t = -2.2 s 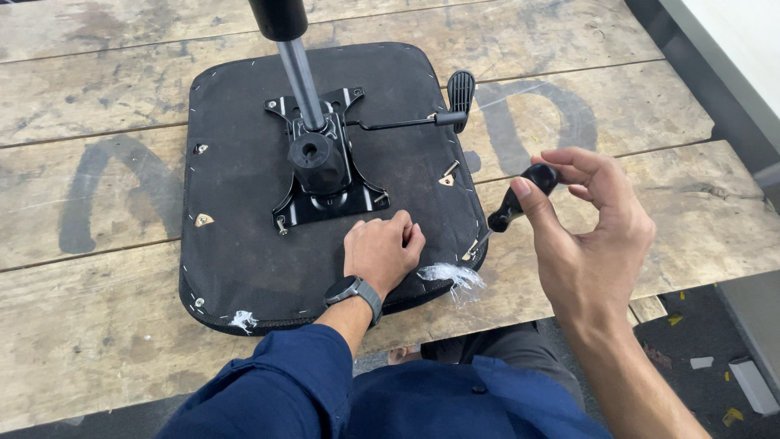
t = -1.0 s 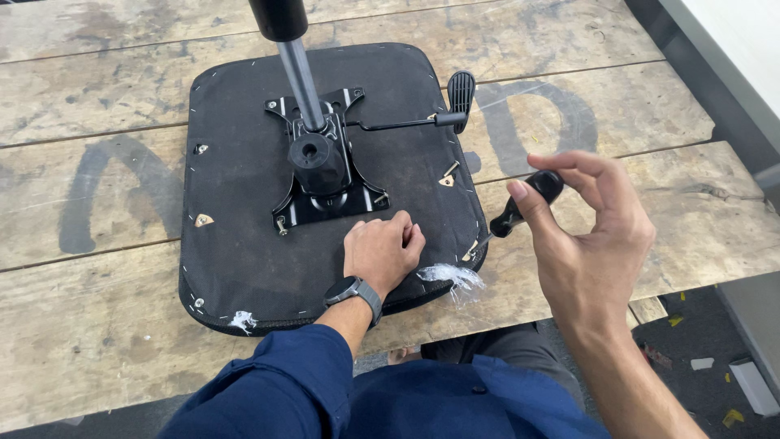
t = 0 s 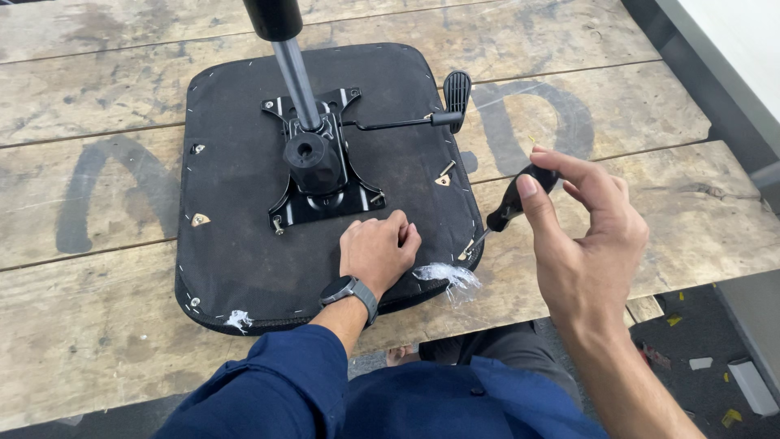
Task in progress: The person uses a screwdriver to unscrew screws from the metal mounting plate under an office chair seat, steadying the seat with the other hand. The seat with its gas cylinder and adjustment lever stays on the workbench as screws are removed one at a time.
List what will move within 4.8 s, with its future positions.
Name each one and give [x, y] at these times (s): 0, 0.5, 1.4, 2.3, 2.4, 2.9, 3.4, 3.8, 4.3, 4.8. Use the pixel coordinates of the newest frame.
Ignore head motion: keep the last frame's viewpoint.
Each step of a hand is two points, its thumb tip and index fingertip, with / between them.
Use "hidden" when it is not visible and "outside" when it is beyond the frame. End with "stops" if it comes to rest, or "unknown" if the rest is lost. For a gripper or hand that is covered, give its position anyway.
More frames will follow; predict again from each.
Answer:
right hand: [520, 180]/[533, 158] [519, 181]/[538, 159] [515, 176]/[539, 158] [497, 181]/[514, 161] [500, 184]/[514, 162] [501, 186]/[521, 168] [500, 189]/[524, 168] [516, 192]/[531, 162] [505, 198]/[521, 173] [506, 191]/[519, 181]

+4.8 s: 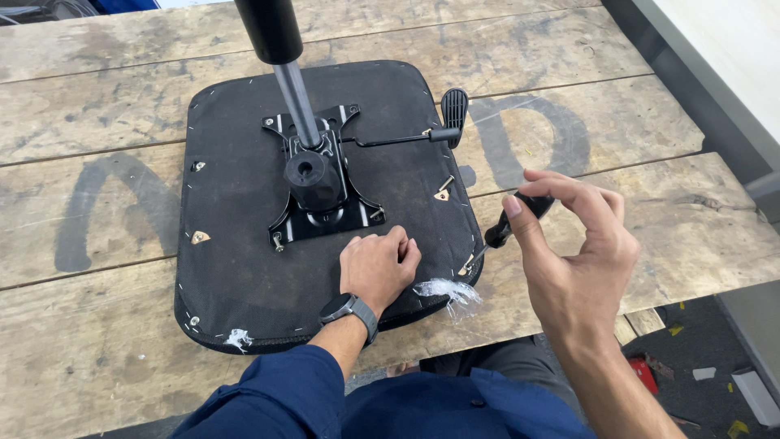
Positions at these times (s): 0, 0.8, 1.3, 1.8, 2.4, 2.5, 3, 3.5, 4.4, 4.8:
right hand: [507, 203]/[520, 192] [503, 209]/[522, 186] [499, 209]/[513, 190] [519, 202]/[521, 181] [507, 203]/[523, 187] [505, 202]/[524, 185] [523, 199]/[521, 180] [508, 207]/[525, 192] [506, 211]/[524, 185] [512, 207]/[522, 178]

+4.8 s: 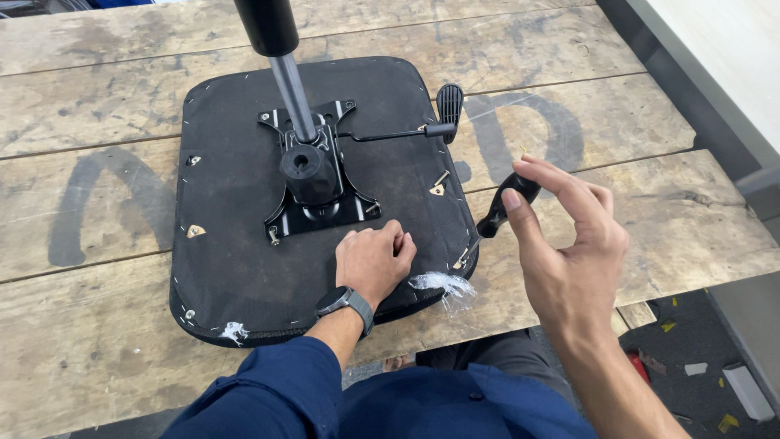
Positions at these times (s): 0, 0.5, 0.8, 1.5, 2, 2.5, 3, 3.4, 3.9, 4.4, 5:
black-handled screwdriver: [500, 211] [500, 209] [505, 218] [497, 212] [499, 211] [511, 215] [510, 211] [510, 212] [513, 220] [523, 227] [521, 230]
left hand: [408, 236]/[395, 253] [407, 236]/[395, 253] [407, 236]/[395, 254] [407, 235]/[394, 252] [407, 234]/[394, 251] [406, 235]/[394, 252] [406, 234]/[394, 253] [404, 235]/[392, 252] [408, 249]/[396, 266] [411, 267]/[400, 282] [404, 270]/[391, 286]
right hand: [506, 199]/[516, 170] [518, 200]/[522, 179] [506, 192]/[537, 183] [497, 192]/[516, 168] [507, 192]/[519, 164] [514, 195]/[531, 170] [518, 191]/[533, 164] [514, 198]/[529, 169] [520, 208]/[537, 175] [527, 213]/[541, 179] [518, 220]/[532, 184]

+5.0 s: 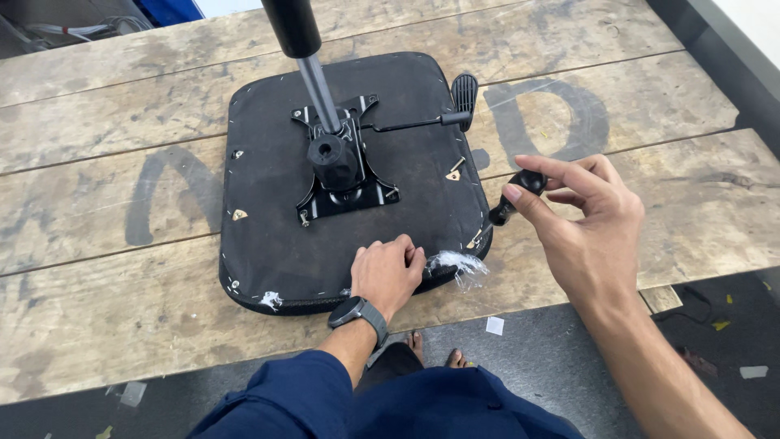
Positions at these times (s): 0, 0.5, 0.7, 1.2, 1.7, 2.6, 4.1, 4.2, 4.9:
black-handled screwdriver: [511, 202] [516, 191] [516, 189] [515, 178] [513, 184] [512, 172] [515, 172] [513, 175] [508, 173]
left hand: [419, 250]/[408, 264] [404, 237]/[393, 253] [407, 232]/[396, 251] [405, 232]/[393, 251] [401, 233]/[391, 252] [400, 230]/[391, 247] stops
right hand: [507, 193]/[521, 159] [519, 173]/[525, 145] [518, 176]/[521, 148] [514, 160]/[524, 132] [511, 172]/[529, 138] [508, 156]/[515, 130] [504, 167]/[509, 136] [500, 170]/[507, 143] [507, 167]/[498, 144]

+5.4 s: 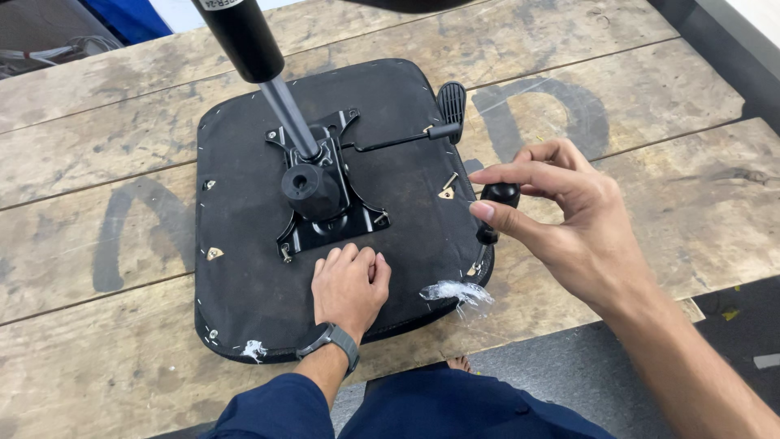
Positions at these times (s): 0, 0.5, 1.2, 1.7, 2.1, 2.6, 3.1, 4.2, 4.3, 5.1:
right hand: [476, 222]/[477, 189] [474, 228]/[467, 200] [463, 210]/[468, 181] [483, 199]/[483, 158] [483, 211]/[483, 178] [481, 204]/[472, 185] [492, 209]/[473, 185] [495, 211]/[485, 183] [500, 204]/[488, 180] [483, 221]/[487, 188]

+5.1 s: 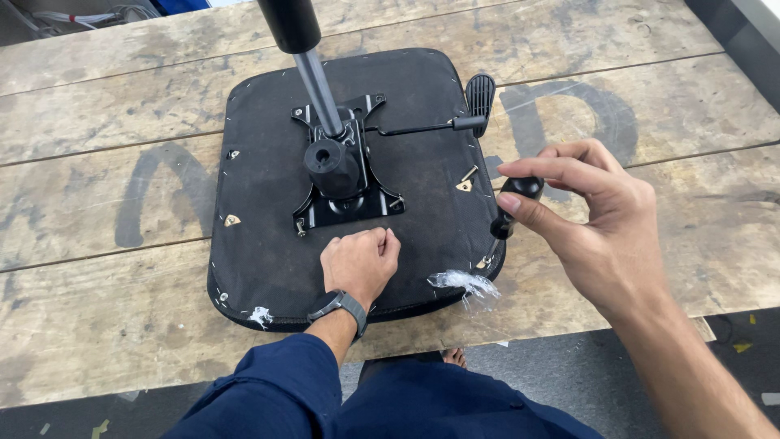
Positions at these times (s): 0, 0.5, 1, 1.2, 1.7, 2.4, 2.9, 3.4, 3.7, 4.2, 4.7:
right hand: [501, 207]/[509, 175] [505, 209]/[503, 177] [501, 211]/[506, 194] [503, 207]/[508, 188] [513, 197]/[517, 164] [514, 199]/[518, 170] [526, 185]/[525, 154] [522, 186]/[522, 153] [519, 188]/[521, 153] [516, 195]/[518, 153] [506, 205]/[514, 172]

